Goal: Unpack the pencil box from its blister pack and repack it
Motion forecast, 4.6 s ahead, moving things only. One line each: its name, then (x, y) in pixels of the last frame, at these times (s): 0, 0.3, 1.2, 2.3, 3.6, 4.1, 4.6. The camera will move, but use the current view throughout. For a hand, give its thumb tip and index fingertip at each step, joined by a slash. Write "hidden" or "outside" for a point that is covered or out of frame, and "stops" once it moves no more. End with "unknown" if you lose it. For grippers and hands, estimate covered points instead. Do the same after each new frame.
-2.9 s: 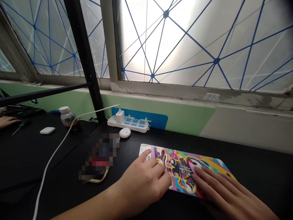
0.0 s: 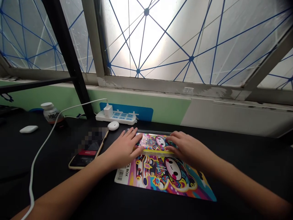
clear plastic blister tray: (155, 136) (156, 137) (159, 148) stops
green cartoon pencil box: (155, 143) (157, 143) (166, 179) (175, 185) (167, 178) (167, 181) (170, 179)
left hand: (144, 147)/(144, 134) (144, 146)/(143, 134) (127, 187)/(138, 177) (139, 198)/(131, 165) (136, 185)/(132, 153) (133, 192)/(129, 158) (129, 184)/(128, 157)
right hand: (167, 145)/(166, 142) (169, 148)/(168, 138) (207, 202)/(195, 194) (219, 205)/(199, 176) (161, 166)/(163, 159) outside/(201, 172) (205, 204)/(198, 167)

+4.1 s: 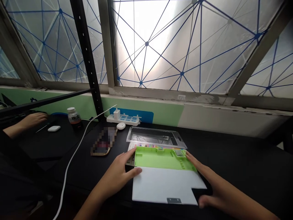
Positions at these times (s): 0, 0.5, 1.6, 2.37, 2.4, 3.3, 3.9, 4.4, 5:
colorful printed backing card: (153, 145) (153, 145) (160, 157) (198, 166) (198, 169) (190, 149) (200, 149) (197, 151) (196, 154)
clear plastic blister tray: (156, 137) (156, 137) (158, 137) (152, 140) (152, 140) (149, 141) (152, 142) (154, 143) (160, 146)
green cartoon pencil box: (163, 163) (165, 161) (157, 137) (152, 140) (152, 140) (149, 140) (153, 141) (154, 142) (157, 145)
left hand: (139, 167)/(135, 147) (136, 160)/(135, 146) (157, 134)/(150, 127) (153, 140)/(148, 130) unknown
right hand: (196, 197)/(188, 157) (191, 180)/(187, 156) (166, 167)/(160, 158) (193, 156)/(194, 155) (191, 156)/(193, 157) (182, 138)/(184, 141) (187, 139)/(191, 144) (185, 138)/(188, 142) (187, 147)/(184, 142)

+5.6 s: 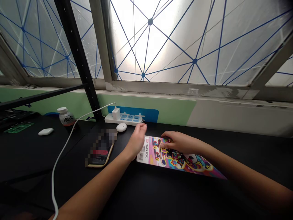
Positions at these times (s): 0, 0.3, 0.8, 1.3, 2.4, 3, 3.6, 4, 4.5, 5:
colorful printed backing card: (176, 158) (184, 160) (176, 165) (176, 168) (173, 151) (196, 154) (224, 161) (244, 191) (179, 172) (182, 178)
clear plastic blister tray: (139, 155) (152, 154) (175, 151) (178, 154) hidden (160, 152) (163, 150) (169, 146) (169, 144) (166, 141)
green cartoon pencil box: (169, 153) (170, 152) (172, 151) (175, 152) hidden (158, 151) (162, 149) (166, 144) stops
left hand: (146, 126)/(148, 126) (161, 143)/(155, 137) (169, 164)/(158, 150) (167, 164)/(164, 138) (169, 170)/(167, 141) (170, 168)/(163, 137) (162, 154)/(158, 138) (163, 146)/(160, 136) (161, 144)/(160, 136) (158, 141)/(155, 135)
right hand: (161, 145)/(162, 139) (195, 153)/(197, 148) (200, 166)/(195, 166) (191, 158)/(187, 141) (178, 172)/(170, 150) (214, 166)/(204, 151) (201, 163)/(184, 150) (226, 201)/(199, 184) (144, 190)/(142, 164) (180, 145)/(176, 137)

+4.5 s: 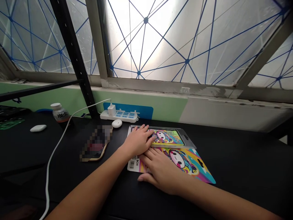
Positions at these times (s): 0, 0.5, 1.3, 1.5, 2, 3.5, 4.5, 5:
green cartoon pencil box: (159, 137) (159, 137) (168, 134) (172, 161) (170, 167) (168, 166) (169, 165) (166, 164)
left hand: (154, 138)/(154, 131) (151, 136)/(149, 131) (150, 138)/(150, 129) (145, 165)/(154, 158) (144, 181)/(143, 149) (146, 182)/(136, 143) (143, 174)/(134, 148) unknown
right hand: (137, 179)/(136, 157) (171, 139)/(168, 132) (189, 143)/(184, 133) (207, 175)/(196, 164) (202, 184)/(190, 160) (165, 160)/(166, 155) (212, 210)/(193, 163) (201, 175)/(193, 155)

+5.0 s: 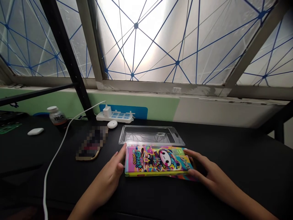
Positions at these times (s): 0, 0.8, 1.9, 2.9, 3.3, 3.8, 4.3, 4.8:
colorful printed backing card: (153, 145) (153, 145) (181, 161) (197, 149) (200, 150) (183, 150) (183, 151) (152, 145)
clear plastic blister tray: (151, 135) (151, 135) (146, 134) (143, 140) (145, 140) (149, 142) (144, 141) (154, 134)
green cartoon pencil box: (158, 161) (150, 135) (143, 134) (141, 143) (141, 142) (144, 146) (143, 145) (151, 138)
right hand: (189, 170)/(184, 151) (169, 139)/(167, 129) (178, 155)/(177, 148) (188, 140)/(196, 144) (192, 138)/(199, 142) (175, 139)/(180, 145) (178, 149)/(173, 132) (145, 143)/(146, 131)

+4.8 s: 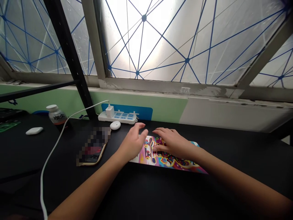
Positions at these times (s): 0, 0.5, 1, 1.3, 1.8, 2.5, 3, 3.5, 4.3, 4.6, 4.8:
colorful printed backing card: (165, 154) (168, 150) (166, 163) (169, 162) (165, 141) (162, 145) (182, 147) (210, 157) (176, 171) (172, 168) (167, 166)
clear plastic blister tray: (162, 144) (168, 136) (164, 149) (166, 148) (165, 146) (156, 145) (150, 145) (154, 145) (163, 145) (163, 143) (162, 137)
green cartoon pencil box: (160, 143) (169, 136) (165, 148) (166, 147) (166, 146) (157, 145) (151, 145) (153, 145) (162, 145) (161, 142) (161, 142)
left hand: (146, 130)/(146, 127) (154, 142)/(149, 140) (158, 156)/(154, 138) (156, 157)/(154, 135) (152, 145)/(153, 134) (162, 159)/(152, 134) (163, 157)/(156, 133) (157, 150)/(152, 134) (160, 146)/(159, 137) (158, 143)/(156, 133) (159, 152)/(154, 133)
right hand: (152, 148)/(152, 134) (184, 148)/(192, 146) (183, 164)/(184, 161) (181, 154)/(177, 138) (179, 152)/(179, 143) (168, 172)/(161, 145) (197, 160)/(188, 143) (190, 160)/(178, 148) (146, 189)/(138, 168) (151, 176)/(150, 171) (166, 146)/(167, 143)

